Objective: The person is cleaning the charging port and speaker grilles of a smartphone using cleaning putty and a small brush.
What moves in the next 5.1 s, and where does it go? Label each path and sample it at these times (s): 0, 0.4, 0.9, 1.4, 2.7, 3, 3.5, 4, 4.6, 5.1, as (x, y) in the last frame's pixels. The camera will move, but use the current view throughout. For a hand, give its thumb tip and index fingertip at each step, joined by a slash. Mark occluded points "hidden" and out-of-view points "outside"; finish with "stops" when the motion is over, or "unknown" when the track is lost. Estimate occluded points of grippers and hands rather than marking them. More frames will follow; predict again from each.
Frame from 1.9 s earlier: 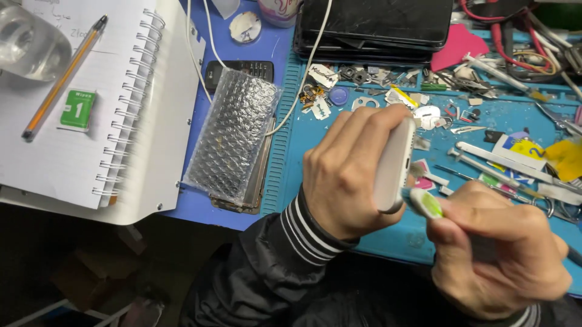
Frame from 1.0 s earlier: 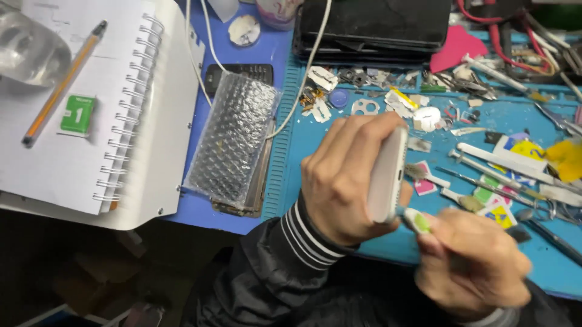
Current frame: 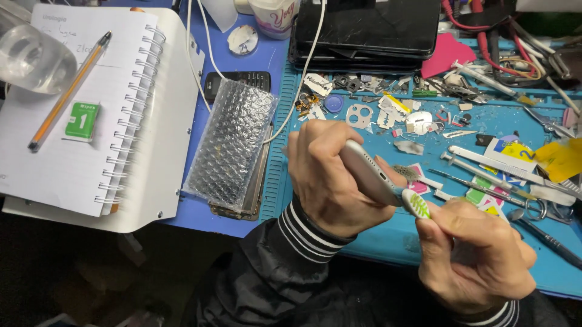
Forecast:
green and white toothbrush: (417, 205) (418, 203) (416, 207) (416, 205) (418, 205) (417, 207) (431, 206) (417, 199) (414, 203) (412, 208)
left hand: (384, 156)/(355, 135) (404, 165)/(357, 134) (409, 168)/(358, 136) (404, 165)/(359, 138) (405, 168)/(360, 138) (403, 169)/(357, 138) (398, 163)/(347, 135) stops
right hand: (423, 216)/(446, 220) (420, 212)/(444, 219) (427, 213)/(449, 216) (424, 211)/(446, 214) (435, 220)/(452, 224) (431, 220)/(447, 224) (444, 223)/(468, 217) (417, 208)/(444, 209) (418, 209)/(440, 205) (412, 208)/(437, 215)

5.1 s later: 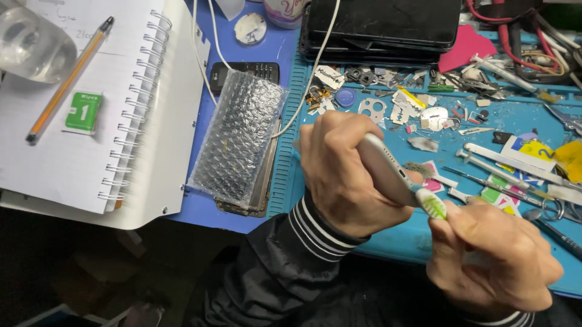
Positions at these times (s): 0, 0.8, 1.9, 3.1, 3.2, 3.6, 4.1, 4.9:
green and white toothbrush: (433, 205) (459, 208) (456, 219) (425, 193) (431, 206) (417, 187) (471, 216) (428, 189)
right hand: (433, 205)/(460, 213) (463, 229)/(477, 220) (470, 235)/(473, 224) (435, 202)/(452, 206) (439, 205)/(464, 212) (430, 201)/(456, 207) (472, 233)/(479, 222) (443, 211)/(463, 210)

